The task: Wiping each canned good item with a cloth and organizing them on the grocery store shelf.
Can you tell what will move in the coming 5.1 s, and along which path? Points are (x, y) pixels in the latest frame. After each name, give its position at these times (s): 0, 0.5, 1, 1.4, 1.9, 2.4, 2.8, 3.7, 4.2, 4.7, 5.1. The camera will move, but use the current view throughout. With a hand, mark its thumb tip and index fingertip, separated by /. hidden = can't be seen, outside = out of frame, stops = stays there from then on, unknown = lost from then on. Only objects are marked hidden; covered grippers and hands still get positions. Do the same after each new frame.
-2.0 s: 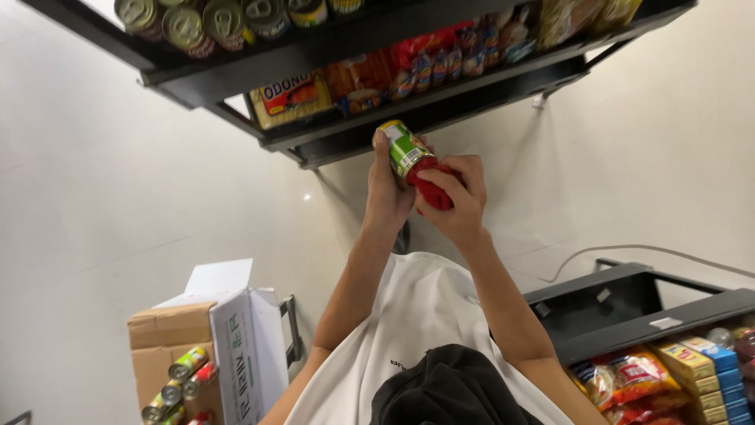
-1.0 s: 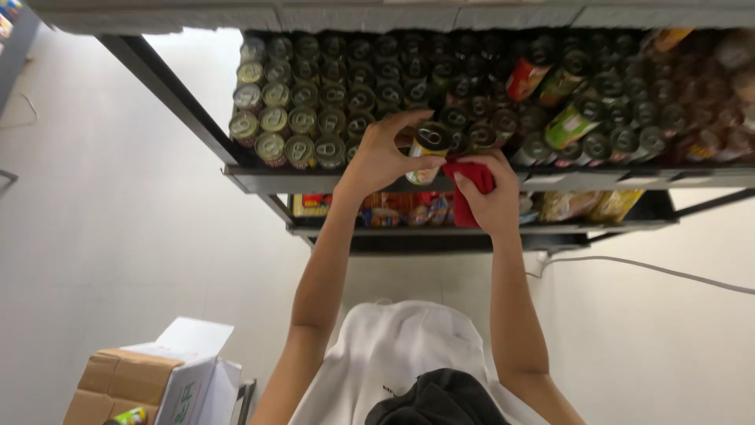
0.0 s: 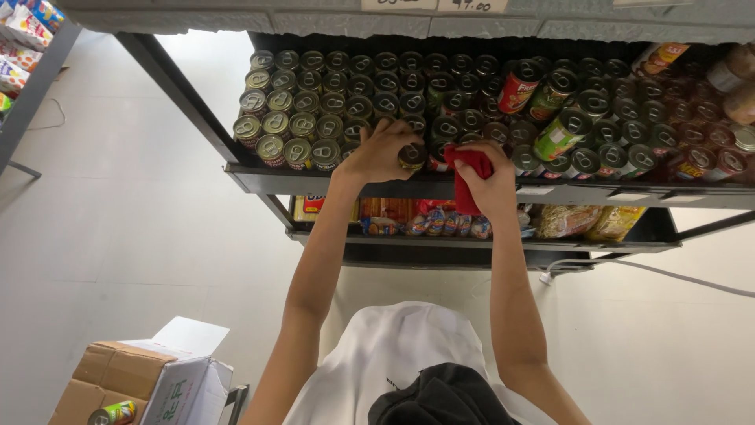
red cloth: (470, 177) (474, 181) (479, 182) (483, 181) (490, 199) (478, 209) (385, 250) (175, 364) (81, 407) (98, 411) (69, 410)
green can with pull tab: hidden hidden hidden hidden hidden hidden hidden (110, 408) (110, 408) (92, 417) (54, 415)
left hand: (405, 180)/(418, 145) (425, 138)/(402, 105) (428, 114)/(401, 86) (422, 116)/(408, 85) (452, 168)/(435, 142) (446, 178)/(432, 157) (314, 290)/(308, 282) outside (104, 424)/outside outside outside
right hand: (457, 163)/(461, 150) (463, 167)/(465, 156) (469, 168)/(472, 157) (472, 167)/(476, 156) (483, 184)/(488, 174) (472, 194)/(474, 184) (374, 245)/(372, 236) (162, 364)/(159, 355) (70, 418)/(54, 409) (95, 418)/(68, 416) (64, 420)/(33, 418)

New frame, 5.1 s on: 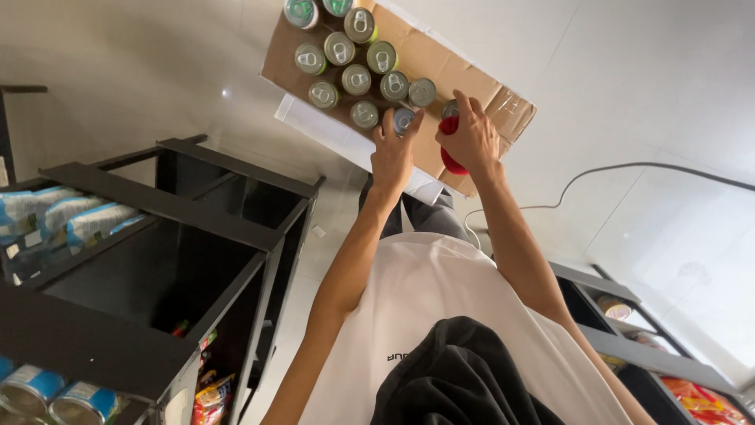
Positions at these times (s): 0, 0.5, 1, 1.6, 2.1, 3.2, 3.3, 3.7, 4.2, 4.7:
red cloth: (451, 144) (363, 114) (298, 95) (317, 106) (339, 112) (363, 130) (361, 130) (364, 137) (363, 137) (412, 162)
green can with pull tab: (322, 94) (322, 92) (285, 85) (282, 78) (279, 73) stops
green can with pull tab: (309, 58) (309, 58) (309, 58) (314, 58) (287, 43) stops
green can with pull tab: (340, 48) (340, 48) (340, 48) (340, 48) (340, 47) (325, 26) stops
red can with pull tab: (356, 79) (356, 79) (356, 79) (356, 79) (356, 79) (351, 76) (332, 68) (316, 55) stops
red can with pull tab: (365, 114) (365, 114) (365, 114) (365, 114) (365, 114) (365, 114) (365, 114) (362, 118) (305, 82) (310, 84)
left hand: (402, 148)/(422, 113) (324, 102)/(294, 72) (285, 93)/(265, 66) (326, 75)/(311, 36) (351, 75)/(335, 24) (346, 94)/(348, 61) (330, 87)/(330, 47) (354, 116)/(370, 88) (315, 90)/(321, 74) (390, 159)/(396, 115)
right hand: (441, 137)/(458, 93) (346, 98)/(355, 64) (280, 78)/(299, 27) (307, 80)/(333, 62) (329, 87)/(357, 70) (353, 103)/(378, 90) (351, 104)/(376, 91) (354, 111)/(380, 95) (353, 111)/(378, 97) (411, 136)/(437, 130)

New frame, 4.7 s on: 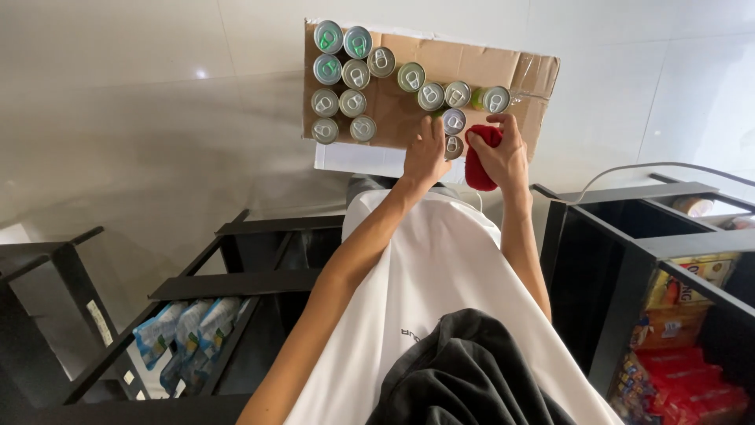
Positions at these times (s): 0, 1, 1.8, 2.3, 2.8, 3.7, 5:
red cloth: (480, 157) (457, 148) (473, 159) (488, 164) (465, 158) (483, 175) (496, 181)
green can with pull tab: (495, 100) (495, 100) (495, 100) (495, 100) (495, 100) (495, 100) (407, 35)
can with bluish silver lid: (453, 120) (453, 120) (386, 116) stops
red can with pull tab: (452, 146) (378, 92) stops
green can with gold lid: (410, 77) (410, 77) (410, 77) (415, 69) (389, 139) (384, 143) (384, 143)
left hand: (446, 163)/(439, 122) (388, 110)/(395, 94) (399, 123)/(402, 104) (414, 95)/(421, 59) (391, 149)/(399, 132) (449, 114)/(467, 75) (427, 38)/(406, 25)
right hand: (472, 135)/(492, 119) (444, 127)/(462, 109) (463, 136)/(481, 121) (481, 143)/(499, 129) (453, 139)/(469, 121) (474, 153)/(491, 138) (489, 159)/(506, 147)

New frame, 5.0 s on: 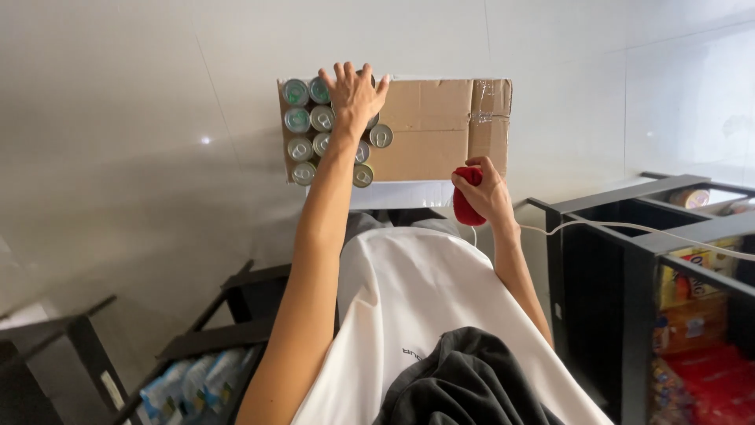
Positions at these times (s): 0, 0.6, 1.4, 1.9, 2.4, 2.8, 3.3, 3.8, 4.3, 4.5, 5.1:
red cloth: (467, 196) (511, 245) outside outside outside outside (698, 393) (587, 245) (622, 252) (663, 296) outside
red and orange labeled can: hidden hidden hidden outside outside outside (585, 309) (399, 172) (379, 159) stops
left hand: (385, 80)/(366, 72) (489, 170)/(484, 160) outside outside outside outside (601, 322)/(591, 297) (409, 177)/(394, 157) (460, 178)/(454, 159) (562, 222)/(569, 202) outside
right hand: (455, 177)/(471, 163) (515, 224)/(524, 219) outside outside outside outside (716, 383)/(714, 355) (583, 229)/(578, 207) (624, 232)/(622, 212) (667, 280)/(672, 261) outside

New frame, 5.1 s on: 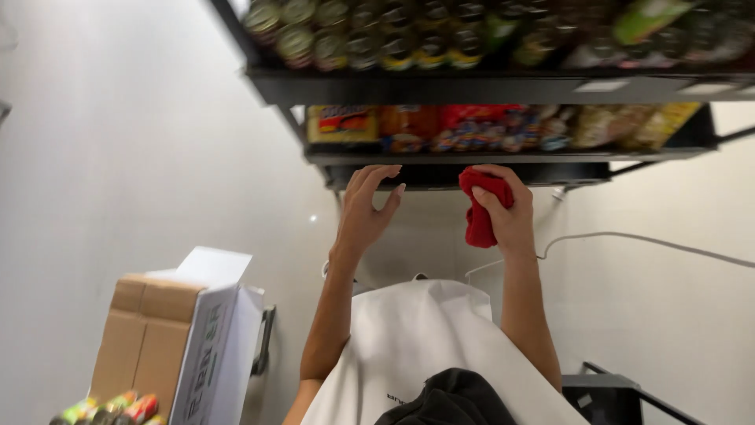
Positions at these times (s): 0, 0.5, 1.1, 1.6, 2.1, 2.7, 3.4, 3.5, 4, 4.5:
red cloth: (483, 207) (626, 184) (640, 156) (388, 199) (190, 330) (50, 359) (37, 361) (43, 354) (155, 263) (453, 266)
green labeled sardine can: (564, 26) (564, 26) (603, 41) (308, 216) (158, 393) (101, 406) (97, 391) (83, 398) stops
left hand: (401, 188)/(397, 167) (597, 84)/(595, 48) (587, 35)/(561, 14) (323, 213)/(282, 199) (175, 378)/(140, 398) (114, 393)/(77, 421) (109, 382)/(72, 400) (100, 376)/(62, 395) (149, 268)/(135, 254) (385, 243)/(387, 224)
right hand: (477, 189)/(478, 172) (627, 165)/(635, 147) (639, 138)/(643, 116) (372, 193)/(359, 178) (172, 335)/(161, 332) (32, 372)/(31, 370) (22, 368)/(21, 363) (27, 360)/(27, 354) (135, 252)/(140, 240) (462, 249)/(458, 234)

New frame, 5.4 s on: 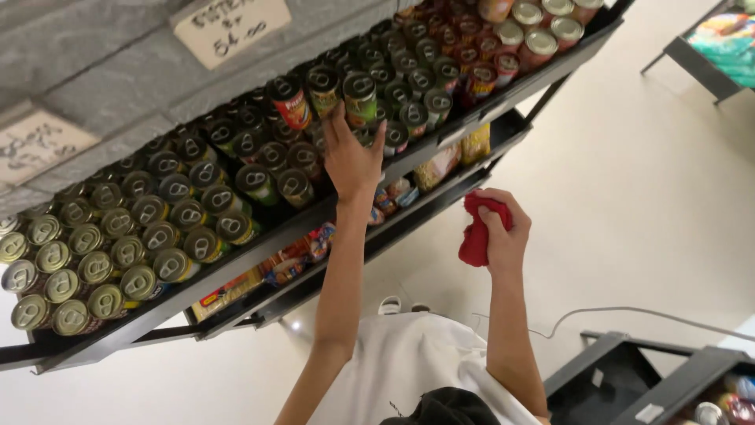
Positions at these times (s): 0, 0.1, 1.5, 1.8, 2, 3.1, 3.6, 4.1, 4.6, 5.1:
red cloth: (481, 228) (482, 208) outside outside outside outside (350, 414) (417, 283) (397, 216) (279, 332)
bright green labeled can: (360, 99) (360, 94) outside outside outside outside hidden hidden hidden hidden
red labeled can: (290, 103) (290, 103) (290, 103) (290, 103) (290, 103) (290, 103) (290, 103) (290, 103) (277, 111) (219, 377)
left hand: (380, 122)/(341, 102) (383, 99)/(339, 83) outside outside outside outside (289, 413)/(266, 382) (325, 226)/(304, 203) (294, 120)/(251, 103) (225, 383)/(182, 393)
right hand: (483, 210)/(479, 196) (481, 191)/(476, 178) outside outside outside outside (338, 391)/(332, 377) (411, 262)/(405, 250) (386, 201)/(378, 188) (259, 329)/(245, 327)

